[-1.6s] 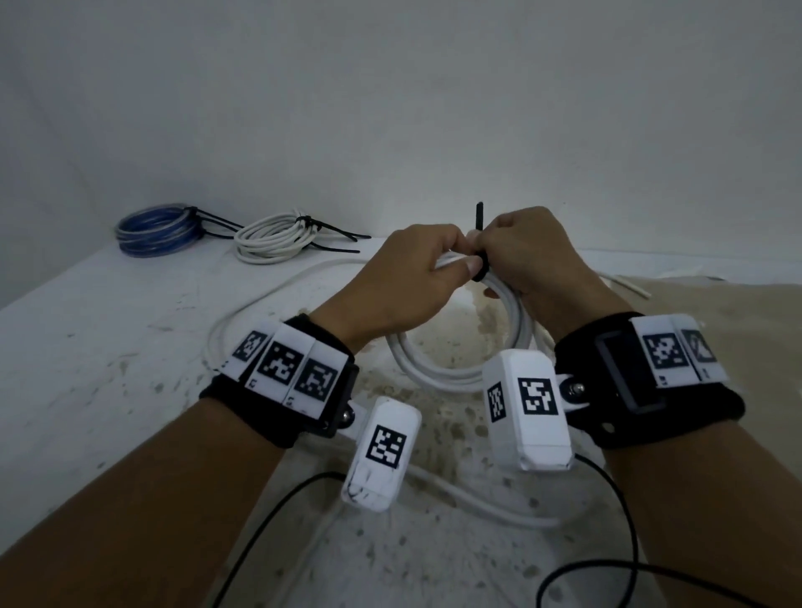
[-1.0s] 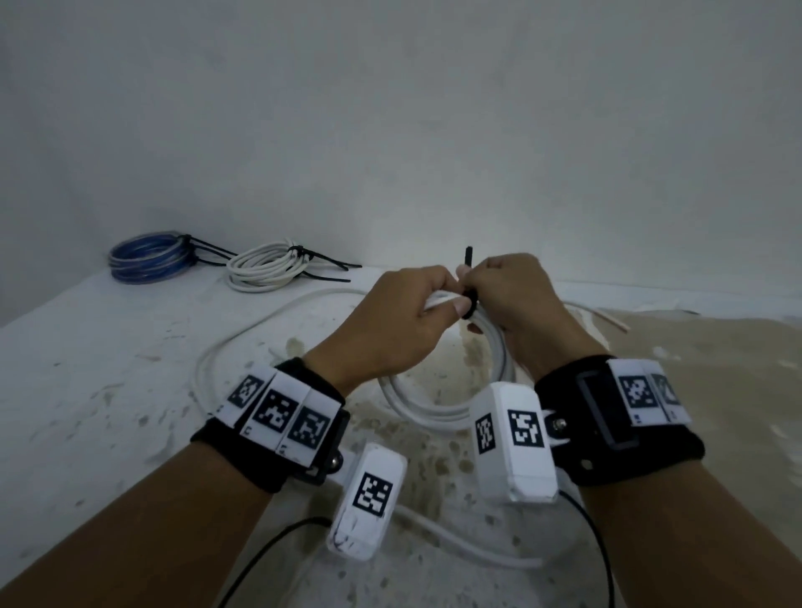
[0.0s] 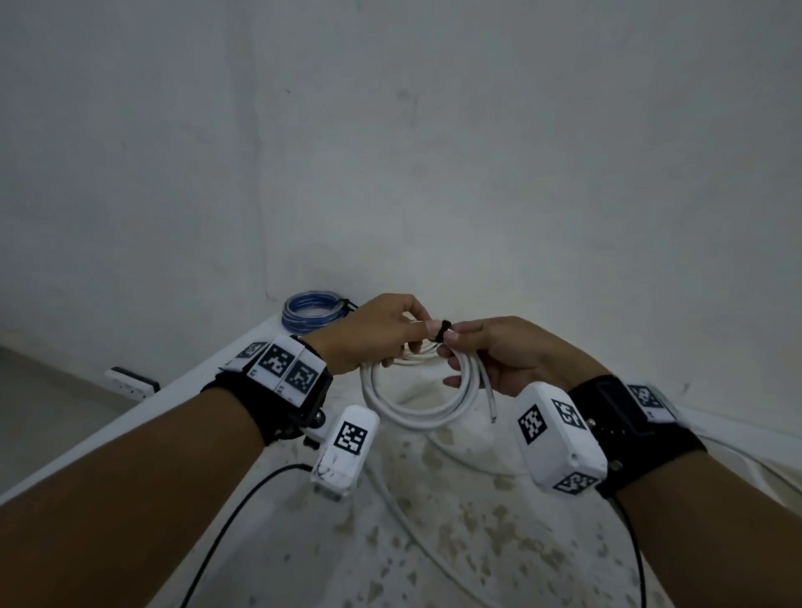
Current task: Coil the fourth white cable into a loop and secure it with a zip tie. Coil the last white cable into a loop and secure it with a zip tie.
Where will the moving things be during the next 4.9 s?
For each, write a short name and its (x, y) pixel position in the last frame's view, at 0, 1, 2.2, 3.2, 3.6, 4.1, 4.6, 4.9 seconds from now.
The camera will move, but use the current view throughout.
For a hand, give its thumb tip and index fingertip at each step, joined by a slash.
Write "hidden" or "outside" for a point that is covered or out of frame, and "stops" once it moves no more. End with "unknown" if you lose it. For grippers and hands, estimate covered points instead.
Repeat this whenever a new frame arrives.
white cable coil with black zip tie: (421, 382) (407, 330) (454, 359) stops
long white cable: (414, 533) (414, 533) (602, 546) (732, 470) outside outside outside (764, 502)
left hand: (443, 320)/(431, 328) (388, 357)/(376, 348) (455, 369)/(454, 406) outside/(757, 382) outside outside outside (562, 461)/(533, 468)
right hand: (443, 341)/(436, 345) (447, 314)/(440, 333) outside/(797, 480) (684, 425)/(681, 448) outside outside outside outside

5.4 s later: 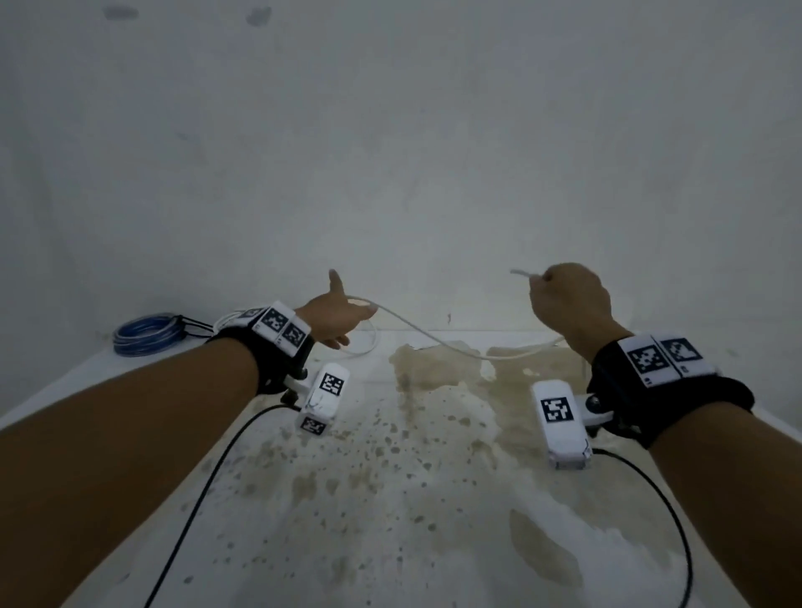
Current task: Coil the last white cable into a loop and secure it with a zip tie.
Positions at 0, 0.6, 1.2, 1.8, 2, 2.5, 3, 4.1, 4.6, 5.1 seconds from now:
long white cable: (432, 338) (420, 376) (369, 349) (356, 330) (363, 348) (369, 307) (372, 317) (372, 321) (375, 319) (364, 312)
left hand: (374, 301)/(327, 276) (426, 359)/(431, 443) (311, 311)/(322, 307) (324, 308)/(326, 319) (339, 312)/(341, 328) (355, 260)/(360, 270) (365, 280)/(365, 287) (365, 258)/(363, 280) (377, 255)/(371, 273) (345, 239)/(329, 254)
right hand: (539, 274)/(548, 296) (470, 215)/(454, 226) (426, 295)/(417, 319) (401, 292)/(395, 306) (414, 330)/(410, 341) (389, 267)/(372, 275) (396, 277)/(384, 277) (398, 287)/(405, 311) (382, 256)/(381, 261) (383, 263)/(378, 275)

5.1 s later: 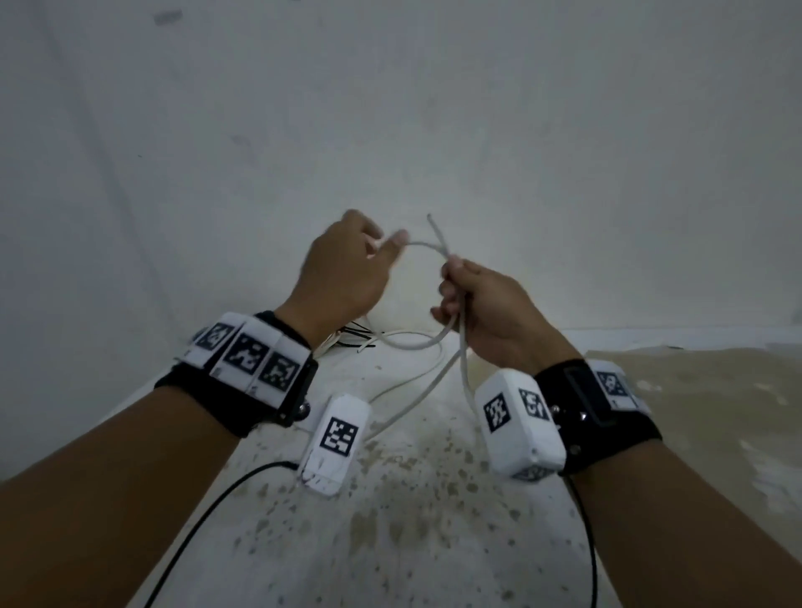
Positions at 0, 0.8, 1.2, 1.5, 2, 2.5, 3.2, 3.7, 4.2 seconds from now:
long white cable: (426, 320) (506, 286) (501, 333) (536, 308) (511, 329) (454, 296) (490, 298) (455, 302) (439, 317)
left hand: (399, 231)/(381, 251) (419, 342)/(374, 341) (429, 322)/(401, 302) (512, 355)/(474, 414) (460, 348)/(474, 344) (414, 332)/(447, 331) (426, 345)/(433, 371) (390, 267)/(410, 290) (396, 247)/(420, 259)
right hand: (447, 258)/(442, 274) (617, 184)/(603, 197) (533, 263)/(536, 284) (630, 205)/(612, 229) (585, 277)/(585, 273) (509, 261)/(512, 280) (521, 282)/(522, 294) (519, 240)/(510, 260) (482, 279)/(480, 298)

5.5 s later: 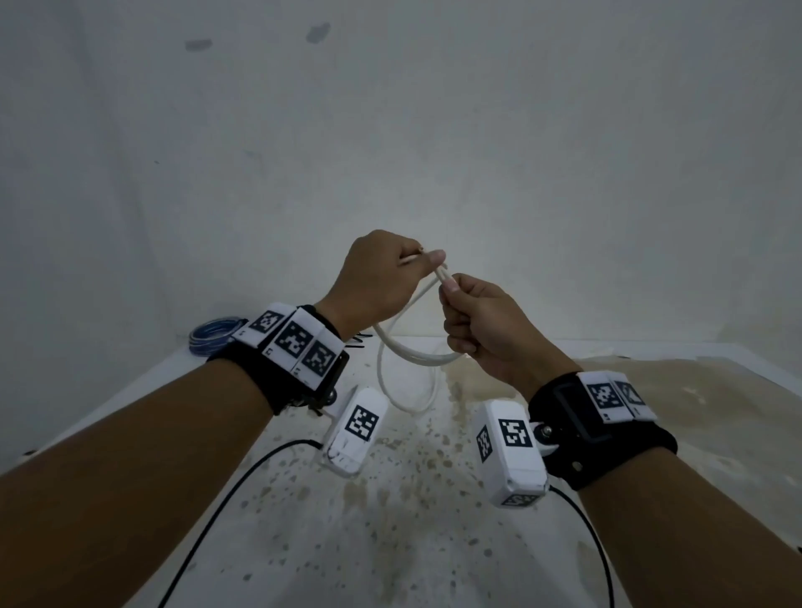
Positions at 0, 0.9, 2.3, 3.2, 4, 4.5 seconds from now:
long white cable: (416, 320) (406, 305) (457, 287) (431, 307) (399, 322) (399, 326)
left hand: (441, 248)/(414, 281) (409, 226)/(401, 260) (414, 314)/(429, 308) (387, 275)/(400, 277) (391, 262)/(411, 271) (421, 255)/(406, 292)
right hand: (445, 281)/(449, 304) (438, 273)/(451, 290) (513, 252)/(495, 276) (479, 272)/(469, 299) (446, 282)/(439, 313) (437, 273)/(433, 308)

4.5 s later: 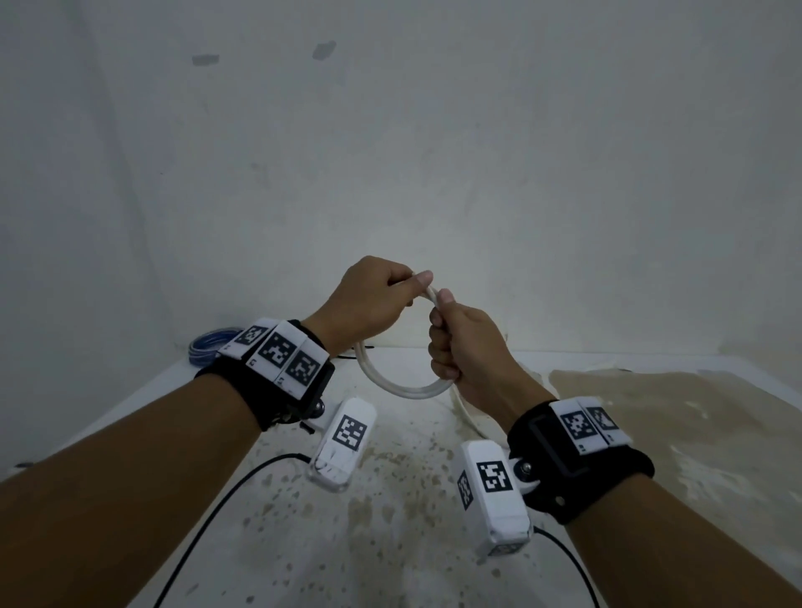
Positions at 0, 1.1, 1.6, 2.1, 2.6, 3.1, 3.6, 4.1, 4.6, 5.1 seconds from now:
long white cable: (406, 341) (414, 325) (410, 336) (426, 315) (469, 293) (442, 319) (430, 310) (420, 323) (409, 333) (425, 359)
left hand: (428, 270)/(413, 306) (416, 245)/(394, 284) (415, 254)/(401, 295) (406, 252)/(397, 274) (416, 326)/(422, 323) (394, 304)/(402, 309) (387, 269)/(400, 268) (419, 244)/(421, 276) (434, 255)/(422, 282) (430, 293)/(430, 310)
right hand: (444, 289)/(441, 323) (467, 261)/(419, 304) (441, 291)/(428, 309) (453, 279)/(455, 289) (517, 263)/(500, 286) (484, 289)/(475, 311) (470, 286)/(464, 310) (449, 286)/(454, 315) (481, 271)/(421, 300) (461, 312)/(437, 334)

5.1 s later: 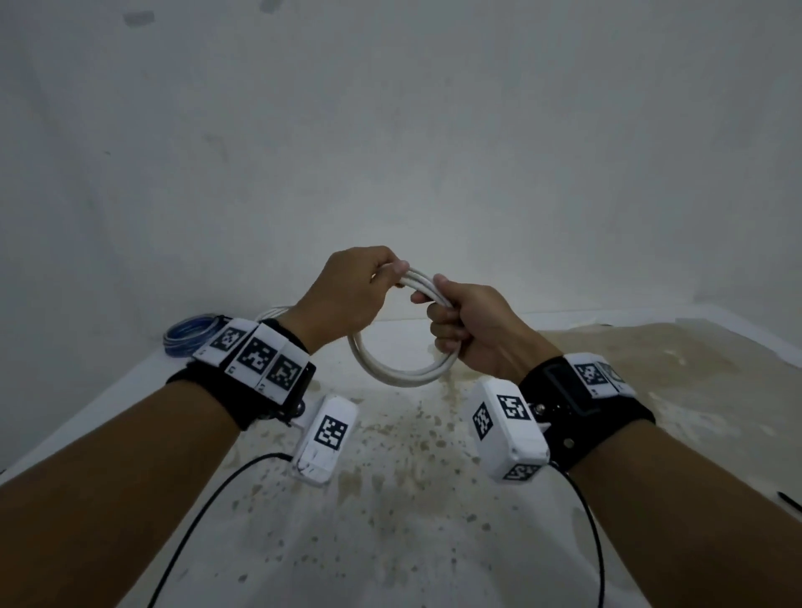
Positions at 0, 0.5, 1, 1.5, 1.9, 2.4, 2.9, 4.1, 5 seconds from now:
long white cable: (403, 327) (441, 352) (547, 405) (630, 445) (511, 382) (366, 338) (418, 326) (397, 328) (395, 332)
black zip tie: (789, 501) (789, 501) (789, 501) outside (566, 329) (394, 292) (426, 280) (393, 284) (386, 294)
left hand: (404, 258)/(405, 277) (439, 289)/(436, 313) (557, 333)/(553, 350) (633, 356)/(628, 376) (513, 308)/(508, 326) (375, 282)/(371, 296) (411, 271)/(413, 281) (383, 272)/(390, 290) (377, 280)/(379, 304)
right hand: (437, 276)/(414, 301) (460, 294)/(441, 325) (603, 332)/(576, 379) outside (567, 329)/(553, 327) (399, 297)/(392, 292) (421, 281)/(420, 281) (401, 258)/(397, 279) (396, 277)/(388, 275)

